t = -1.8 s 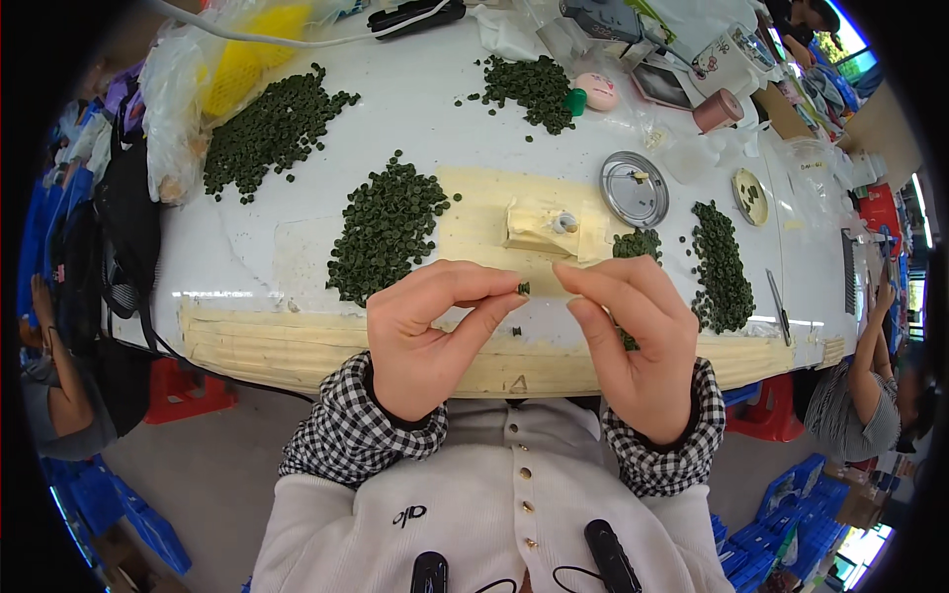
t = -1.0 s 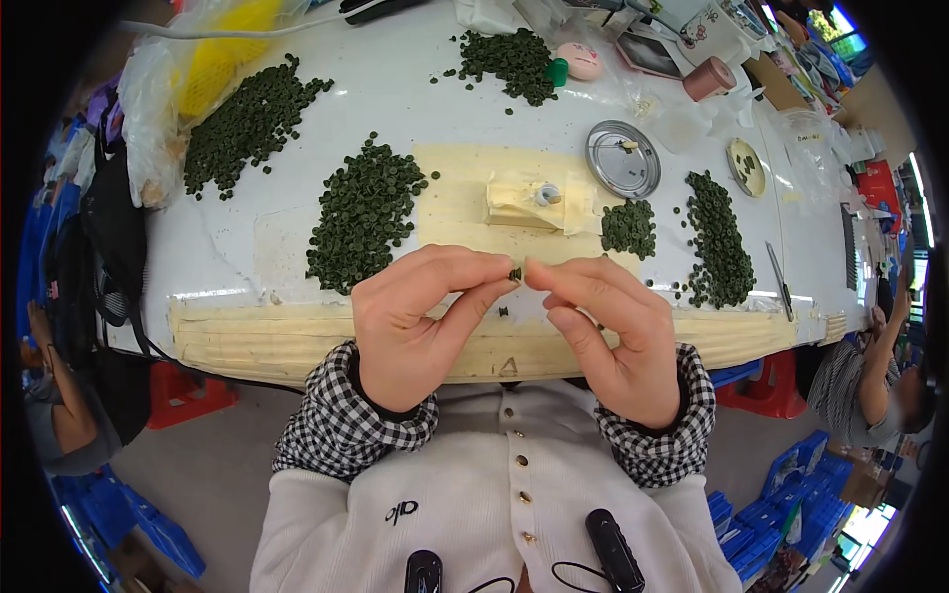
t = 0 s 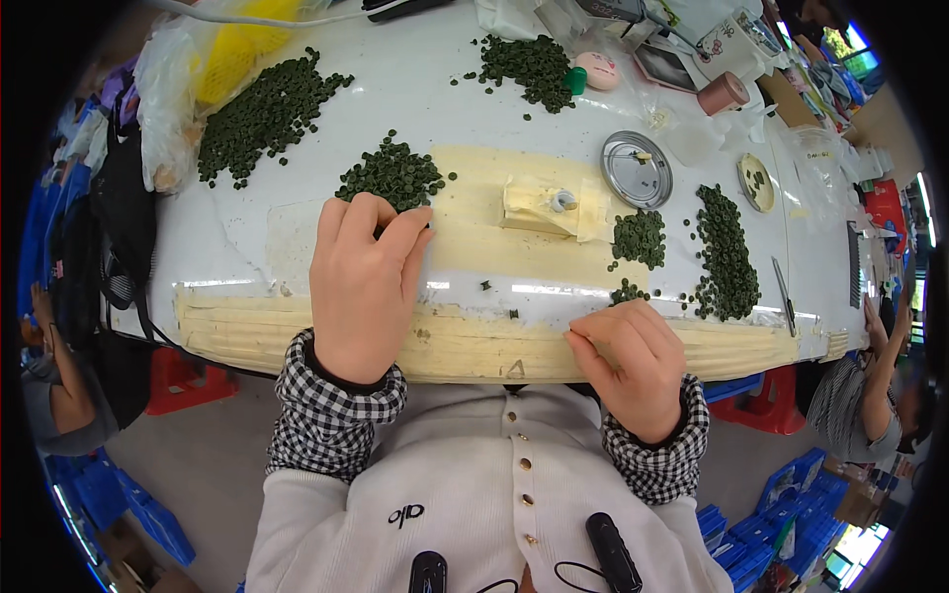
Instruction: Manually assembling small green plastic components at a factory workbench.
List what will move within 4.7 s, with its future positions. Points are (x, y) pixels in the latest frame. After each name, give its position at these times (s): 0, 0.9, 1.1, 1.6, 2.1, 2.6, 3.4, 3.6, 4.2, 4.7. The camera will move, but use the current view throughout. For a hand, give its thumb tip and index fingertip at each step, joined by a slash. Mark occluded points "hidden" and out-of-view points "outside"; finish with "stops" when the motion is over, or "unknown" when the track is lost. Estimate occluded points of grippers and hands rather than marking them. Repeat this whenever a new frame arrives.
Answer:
small green plastic cap: hidden (576, 315) (573, 311) (565, 300) (542, 312) (529, 290) (532, 292) (533, 294) (538, 295) (537, 303)
left hand: (418, 235)/(419, 215) (501, 308)/(519, 283) (515, 313)/(531, 283) (515, 314)/(523, 288) (516, 322)/(523, 301) (508, 309)/(513, 280) (513, 310)/(522, 283) (515, 312)/(524, 285) (515, 313)/(522, 289) (517, 320)/(526, 295)
right hand: (577, 336)/(586, 327) (586, 321)/(570, 299) (577, 321)/(568, 294) (564, 321)/(558, 287) (541, 329)/(539, 297) (538, 320)/(537, 285) (544, 319)/(539, 287) (546, 318)/(540, 288) (547, 307)/(550, 284) (552, 312)/(548, 292)

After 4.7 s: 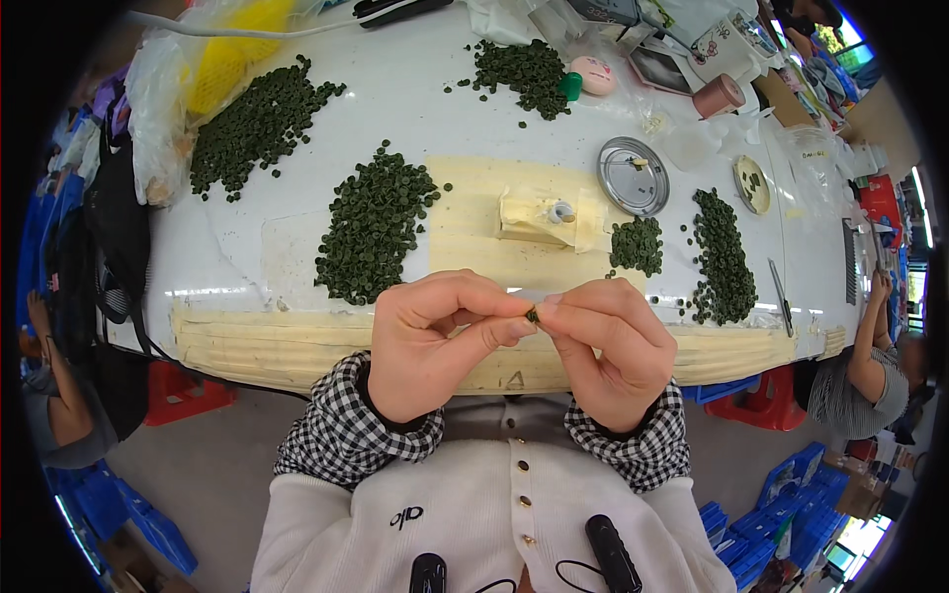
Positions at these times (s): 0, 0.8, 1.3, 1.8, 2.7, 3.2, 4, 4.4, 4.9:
thin metal pin: hidden (599, 228) (547, 289) hidden hidden hidden hidden hidden hidden
small green plastic disc: (531, 314) (515, 290) (520, 297) (520, 296) (511, 287) (516, 292) (514, 289) (473, 304) (477, 299)
small green plastic cap: (535, 316) (519, 290) (525, 297) (524, 296) (516, 287) (520, 292) (518, 290) (475, 304) (478, 299)
left hand: (515, 333)/(524, 308) (504, 310)/(505, 287) (509, 313)/(509, 293) (506, 313)/(511, 288) (496, 305)/(501, 280) (500, 305)/(511, 279) (501, 307)/(505, 282) (458, 314)/(465, 298) (423, 298)/(428, 279)
right hand: (550, 323)/(546, 305) (604, 242)/(628, 227) (557, 283)/(566, 263) (608, 237)/(618, 225) (542, 323)/(532, 281) (543, 326)/(530, 288) (566, 321)/(551, 281) (634, 315)/(642, 302) (584, 327)/(591, 310)

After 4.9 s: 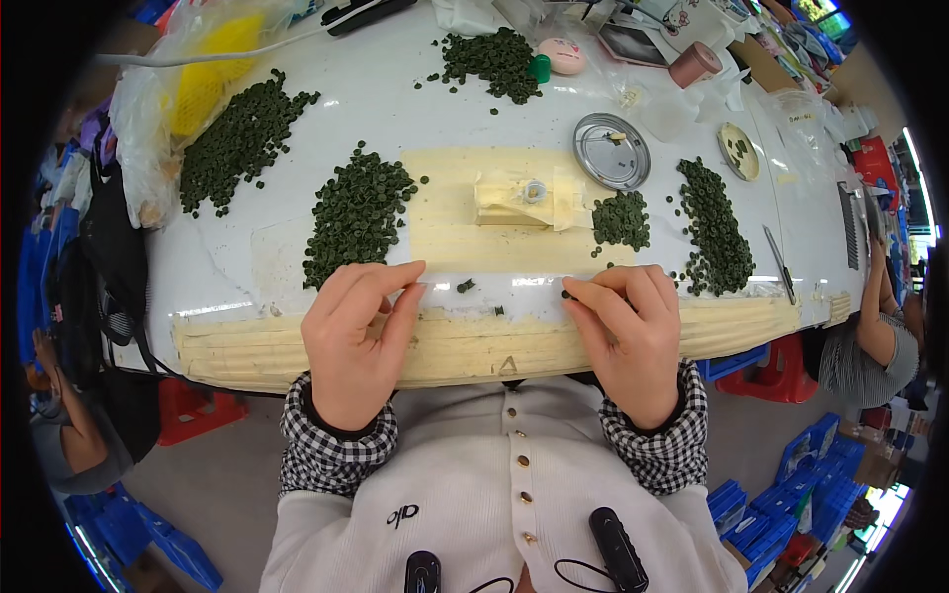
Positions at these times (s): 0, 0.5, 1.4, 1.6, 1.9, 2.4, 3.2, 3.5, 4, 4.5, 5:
small green plastic disc: hidden hidden hidden (512, 298) (514, 298) (520, 303) (510, 287) (506, 290) (516, 296) (517, 296) (461, 262)
small green plastic cap: (566, 294) (564, 300) (559, 315) (548, 311) (535, 299) (526, 303) (515, 287) (510, 290) (520, 296) (520, 296) (462, 262)
left hand: (409, 292)/(412, 272) (381, 290)/(379, 276) (500, 312)/(515, 292) (501, 309)/(516, 280) (499, 308)/(506, 285) (501, 307)/(512, 293) (493, 307)/(500, 276) (492, 308)/(494, 278) (501, 311)/(507, 285) (501, 314)/(509, 286) (458, 281)/(459, 257)
right hand: (575, 308)/(580, 290) (571, 308)/(574, 294) (565, 327)/(544, 296) (551, 328)/(539, 293) (539, 312)/(533, 282) (529, 314)/(523, 286) (525, 314)/(516, 279) (526, 317)/(517, 285) (539, 318)/(527, 287) (541, 321)/(527, 290) (524, 405)/(496, 389)

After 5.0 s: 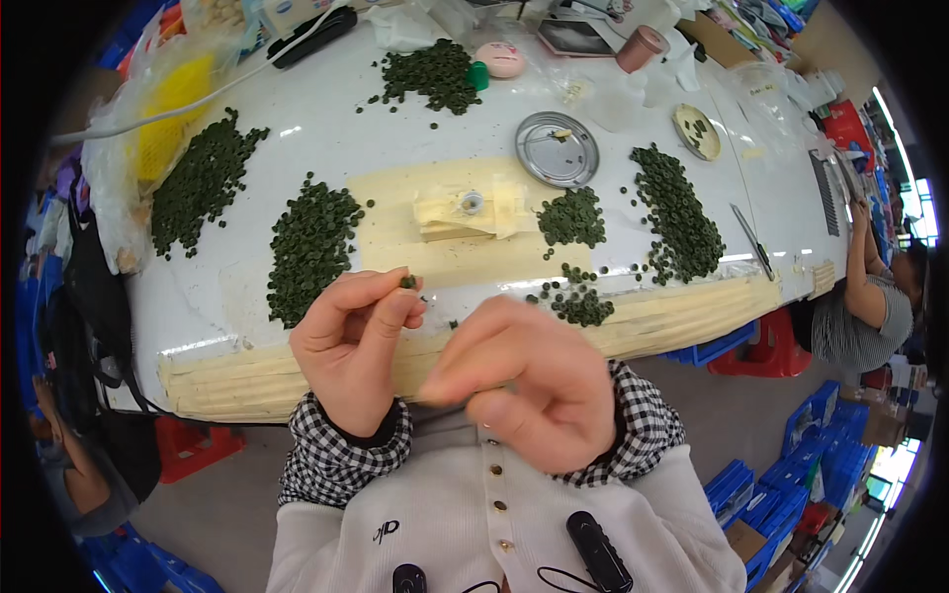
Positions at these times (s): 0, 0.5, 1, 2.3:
small green plastic disc: (408, 282) (388, 277) (378, 284) (421, 297)
small green plastic cap: (409, 282) (389, 277) (379, 284) (422, 297)
left hand: (407, 300)/(405, 277) (373, 293)/(376, 264) (372, 294)/(372, 272) (412, 311)/(414, 289)
right hand: (469, 419)/(438, 407) outside outside (424, 452)/(414, 437)

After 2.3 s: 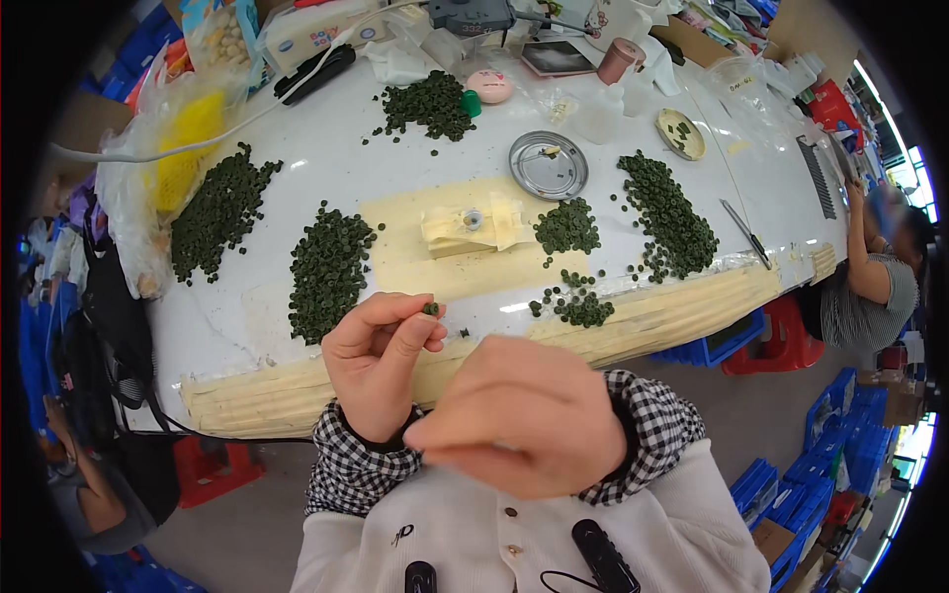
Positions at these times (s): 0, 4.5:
small green plastic disc: (430, 308) (475, 351)
small green plastic cap: (432, 308) (475, 351)
right hand: (438, 440)/(427, 422) (485, 343)/(463, 349)

